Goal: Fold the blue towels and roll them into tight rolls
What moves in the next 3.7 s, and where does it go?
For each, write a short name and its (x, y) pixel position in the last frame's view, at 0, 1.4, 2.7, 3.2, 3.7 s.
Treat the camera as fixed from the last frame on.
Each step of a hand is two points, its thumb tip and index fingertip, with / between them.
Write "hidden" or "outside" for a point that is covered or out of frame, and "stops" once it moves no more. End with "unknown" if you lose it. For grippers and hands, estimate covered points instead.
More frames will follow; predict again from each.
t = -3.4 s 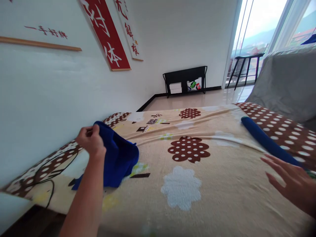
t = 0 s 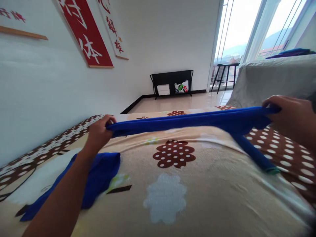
blue towel with white tag: (190, 122) (179, 187) stops
left hand: (112, 127)/(115, 124) (125, 183)/(128, 176) (137, 160)/(137, 153) (146, 159)/(148, 151) (145, 161)/(145, 153)
right hand: (269, 107)/(264, 107) (242, 171)/(239, 164) (223, 157)/(220, 149) (215, 155)/(214, 146) (218, 159)/(215, 150)

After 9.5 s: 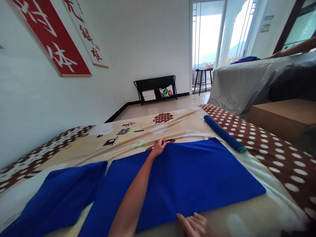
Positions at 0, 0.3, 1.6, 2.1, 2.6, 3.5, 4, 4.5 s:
blue towel with white tag: (170, 179) (166, 179) (145, 150) (157, 169) (160, 128) (170, 171) (171, 174) (171, 174)
left hand: (168, 143)/(167, 140) (155, 136)/(155, 135) (44, 138)/(38, 129) (87, 137)/(84, 133) (109, 147)/(108, 142) (133, 221)/(143, 214) (125, 226)/(142, 214) (170, 193)/(173, 179)
right hand: (186, 221)/(178, 219) (190, 217)/(182, 214) (214, 95)/(212, 92) (204, 108)/(204, 109) (206, 114)/(205, 113) (219, 196)/(213, 193) (224, 201)/(211, 194) (183, 189)/(178, 175)

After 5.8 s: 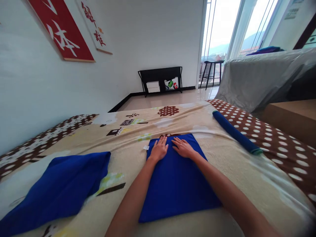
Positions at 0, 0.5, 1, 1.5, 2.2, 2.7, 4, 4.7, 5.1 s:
blue towel with white tag: (177, 174) (177, 174) (177, 174) (177, 174) (178, 176) (179, 181) (179, 176) stops
left hand: (168, 147)/(166, 139) (161, 146)/(158, 138) (149, 225)/(153, 203) (147, 227)/(158, 206) (136, 228)/(146, 220) (138, 235)/(143, 228) (171, 220)/(179, 214) (137, 233)/(145, 218) (140, 227)/(140, 224)
right hand: (175, 147)/(175, 140) (186, 142)/(187, 135) (211, 213)/(204, 191) (226, 215)/(212, 204) (232, 209)/(224, 207) (233, 220)/(227, 215) (204, 215)/(199, 208) (235, 216)/(228, 208) (231, 208)/(225, 200)

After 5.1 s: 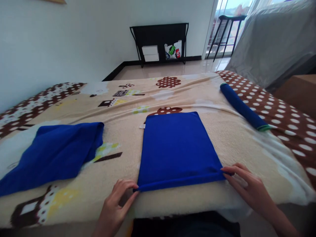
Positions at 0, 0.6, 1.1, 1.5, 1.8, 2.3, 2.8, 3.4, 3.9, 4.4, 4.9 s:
left hand: (137, 191)/(137, 189) (135, 194)/(143, 186) (127, 192)/(135, 188) (138, 184)/(141, 178) (164, 189)/(174, 179) (173, 187)/(177, 173) (171, 185)/(177, 168) (170, 176)/(174, 159) (139, 189)/(146, 177) (135, 185)/(144, 176) (163, 182)/(170, 173)
right hand: (228, 178)/(223, 171) (229, 182)/(222, 172) (232, 179)/(224, 174) (222, 172)/(219, 166) (204, 184)/(190, 177) (193, 188)/(184, 172) (186, 185)/(180, 168) (185, 174)/(181, 158) (224, 179)/(216, 167) (226, 172)/(219, 165) (203, 178)/(194, 170)

